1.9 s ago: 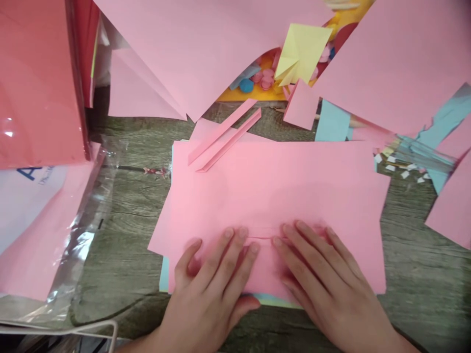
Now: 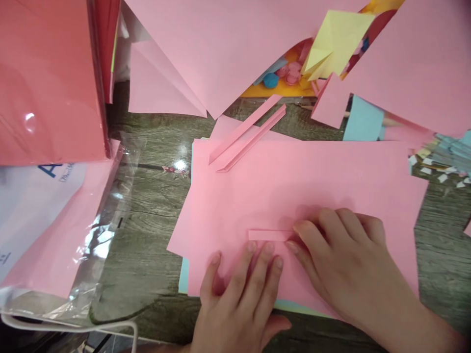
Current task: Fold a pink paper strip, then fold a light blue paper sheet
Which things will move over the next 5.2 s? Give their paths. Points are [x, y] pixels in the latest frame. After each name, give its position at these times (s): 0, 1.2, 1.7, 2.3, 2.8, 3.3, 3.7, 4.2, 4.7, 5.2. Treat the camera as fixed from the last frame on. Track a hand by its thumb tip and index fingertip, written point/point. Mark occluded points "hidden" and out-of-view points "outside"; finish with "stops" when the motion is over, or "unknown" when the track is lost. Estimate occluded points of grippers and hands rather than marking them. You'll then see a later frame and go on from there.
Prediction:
folded pink paper strip: [293, 238] [298, 239] [301, 244] [296, 240] stops
left hand: [289, 317]/[280, 262] [281, 308]/[278, 260] [268, 302]/[278, 258] [262, 296]/[274, 256] [267, 299]/[274, 253] [297, 314]/[279, 260] [290, 308]/[276, 257] [294, 305]/[282, 254] [291, 301]/[282, 254] [295, 303]/[284, 250]
right hand: [294, 239]/[298, 235] [308, 278]/[279, 252] [335, 254]/[328, 241] [328, 242]/[331, 245] [328, 242]/[331, 243] [328, 244]/[330, 244] [324, 244]/[330, 242] [326, 244]/[331, 244] [327, 242]/[331, 244] [334, 245]/[338, 243]

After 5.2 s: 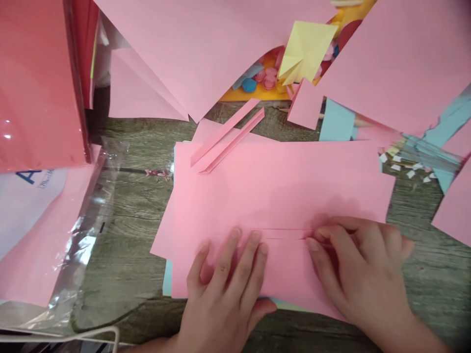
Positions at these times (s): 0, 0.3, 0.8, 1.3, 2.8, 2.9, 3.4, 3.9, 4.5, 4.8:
folded pink paper strip: [279, 237] [279, 238] [275, 236] [275, 238] [286, 237] [287, 238] [289, 238] [280, 238] [276, 234] [278, 231]
left hand: [276, 300]/[266, 249] [277, 300]/[265, 248] [289, 296]/[279, 247] [296, 294]/[297, 250] unknown
right hand: [312, 241]/[317, 239] [312, 240]/[318, 240] [312, 238]/[317, 239] [315, 236]/[317, 237] [339, 283]/[335, 249] [341, 281]/[337, 250] [340, 279]/[338, 250] [333, 282]/[337, 252] [327, 259]/[333, 253] [320, 247]/[337, 247]

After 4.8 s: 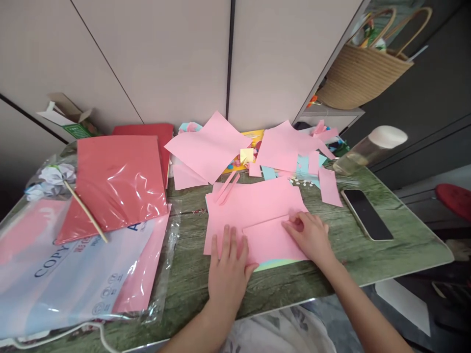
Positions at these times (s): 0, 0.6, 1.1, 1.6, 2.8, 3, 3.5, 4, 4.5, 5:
folded pink paper strip: [266, 227] [257, 226] [268, 214] [277, 221] [288, 241] [287, 241] [289, 247] stops
left hand: [255, 260]/[247, 236] [250, 234]/[248, 232] [261, 214]/[262, 217] [264, 203]/[260, 215] [279, 216]/[276, 222] [279, 217]/[277, 222] [276, 216]/[276, 223] [279, 215]/[277, 222] [279, 217]/[277, 223] [273, 216]/[274, 224]
right hand: [285, 224]/[293, 223] [261, 227]/[263, 218] [271, 219]/[275, 221] [276, 226]/[293, 226] [285, 220]/[281, 218] [285, 222]/[282, 220] [286, 225]/[281, 222] [284, 219]/[280, 220] [280, 219]/[282, 225] [278, 219]/[283, 224]

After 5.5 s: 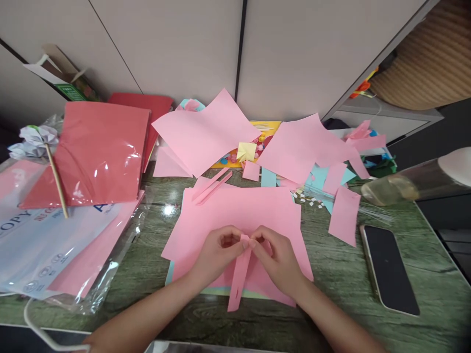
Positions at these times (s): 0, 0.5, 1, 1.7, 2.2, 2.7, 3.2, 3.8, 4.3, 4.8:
folded pink paper strip: [240, 273] [226, 281] [224, 288] [240, 277] [245, 283] [242, 285] [250, 283] [251, 277] [247, 287] [246, 299]
left hand: [251, 241]/[246, 245] [252, 248]/[246, 253] [253, 255]/[249, 258] [251, 247]/[245, 249] [250, 248]/[245, 245] [251, 248]/[246, 249] [250, 249]/[244, 246] [247, 245]/[241, 242] [249, 247]/[246, 241] [252, 256]/[250, 246]
right hand: [252, 241]/[252, 250] [249, 247]/[253, 257] [251, 251]/[257, 262] [253, 247]/[257, 255] [255, 247]/[260, 255] [252, 246]/[255, 254] [251, 245]/[252, 250] [253, 245]/[253, 250] [252, 247]/[253, 254] [253, 251]/[258, 260]

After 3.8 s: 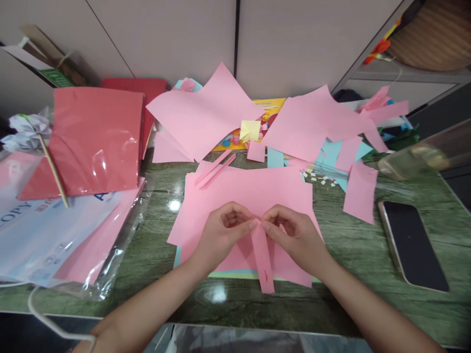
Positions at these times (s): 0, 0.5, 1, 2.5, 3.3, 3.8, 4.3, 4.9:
folded pink paper strip: [263, 256] [259, 266] [260, 278] [259, 249] [250, 196] [258, 187] [269, 231] [255, 247]
left hand: [257, 222]/[250, 220] [259, 225]/[255, 220] [263, 234]/[260, 225] [255, 217]/[255, 211] [218, 187]/[213, 190] [232, 193]/[226, 195] [261, 224]/[260, 203] [263, 215]/[254, 219]
right hand: [264, 224]/[264, 229] [262, 225]/[263, 232] [263, 229]/[269, 238] [257, 215]/[262, 225] [272, 203]/[270, 203] [291, 183]/[292, 179] [277, 202]/[274, 187] [266, 216]/[262, 194]

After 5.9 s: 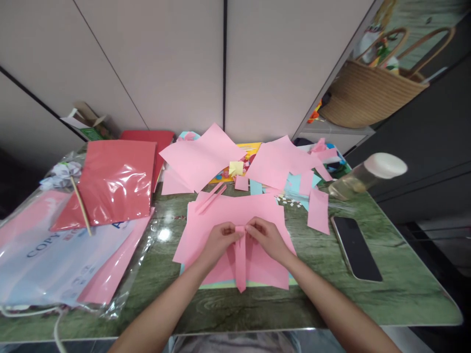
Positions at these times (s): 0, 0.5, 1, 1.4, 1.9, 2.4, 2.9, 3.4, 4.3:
folded pink paper strip: [241, 258] [241, 261] [240, 260] [243, 262] [244, 263] [245, 267] stops
right hand: [248, 225]/[250, 230] [336, 232]/[362, 222] [335, 230]/[369, 220] [271, 232]/[268, 220] [245, 237]/[245, 241] [248, 238]/[248, 240] [249, 239]/[246, 239] [252, 243]/[243, 241] [247, 238]/[252, 242]

